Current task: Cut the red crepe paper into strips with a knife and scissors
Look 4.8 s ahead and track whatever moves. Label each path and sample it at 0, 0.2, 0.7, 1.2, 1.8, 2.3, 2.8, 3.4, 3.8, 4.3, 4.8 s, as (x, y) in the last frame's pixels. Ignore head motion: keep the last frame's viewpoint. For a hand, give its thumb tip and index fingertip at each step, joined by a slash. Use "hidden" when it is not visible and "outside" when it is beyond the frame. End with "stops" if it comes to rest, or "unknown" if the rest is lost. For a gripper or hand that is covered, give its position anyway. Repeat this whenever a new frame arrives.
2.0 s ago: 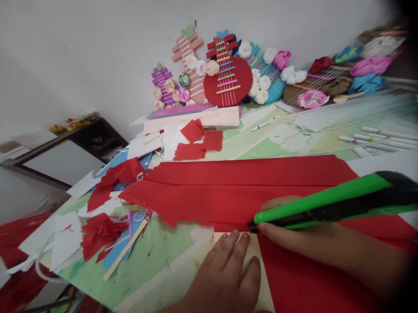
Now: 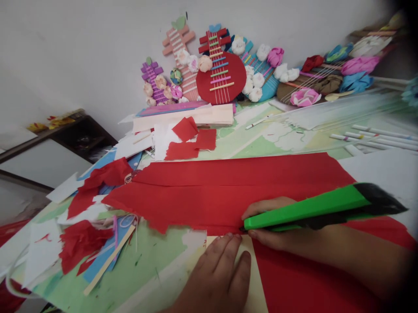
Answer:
green and black utility knife: (325, 208) (325, 210) (326, 199) (328, 203) (330, 199) (327, 199) (334, 209) (328, 198) (330, 206) (328, 197) (329, 186)
left hand: (242, 283)/(247, 257) (244, 283)/(247, 258) outside/(246, 257) outside/(247, 258) (264, 310)/(248, 258) (260, 310)/(250, 257) (257, 305)/(249, 256) outside/(247, 257) outside/(247, 258) (261, 310)/(249, 257) (262, 310)/(249, 257)
right hand: (252, 230)/(249, 234) (251, 232)/(246, 234) (253, 228)/(248, 229) (255, 231)/(253, 235) (255, 230)/(252, 231) (256, 228)/(253, 231) (257, 233)/(257, 241) (258, 227)/(261, 235) (254, 230)/(256, 236) (256, 227)/(256, 233) (257, 219)/(246, 212)

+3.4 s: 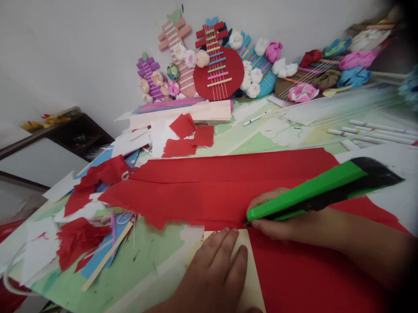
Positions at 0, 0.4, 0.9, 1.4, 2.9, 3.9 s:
green and black utility knife: (323, 190) (326, 199) (323, 190) (324, 179) (327, 265) (324, 271)
left hand: (266, 307)/(244, 250) (264, 309)/(244, 251) (257, 301)/(245, 250) (258, 300)/(245, 250) (252, 294)/(251, 250) (251, 292)/(250, 249)
right hand: (254, 221)/(257, 229) (250, 224)/(253, 230) (253, 221)/(253, 227) (253, 213)/(243, 206) (267, 237)/(263, 234) (273, 243)/(268, 246)

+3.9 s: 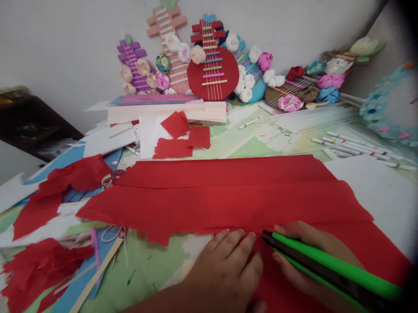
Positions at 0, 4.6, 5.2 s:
green and black utility knife: (331, 270) (320, 264) (317, 264)

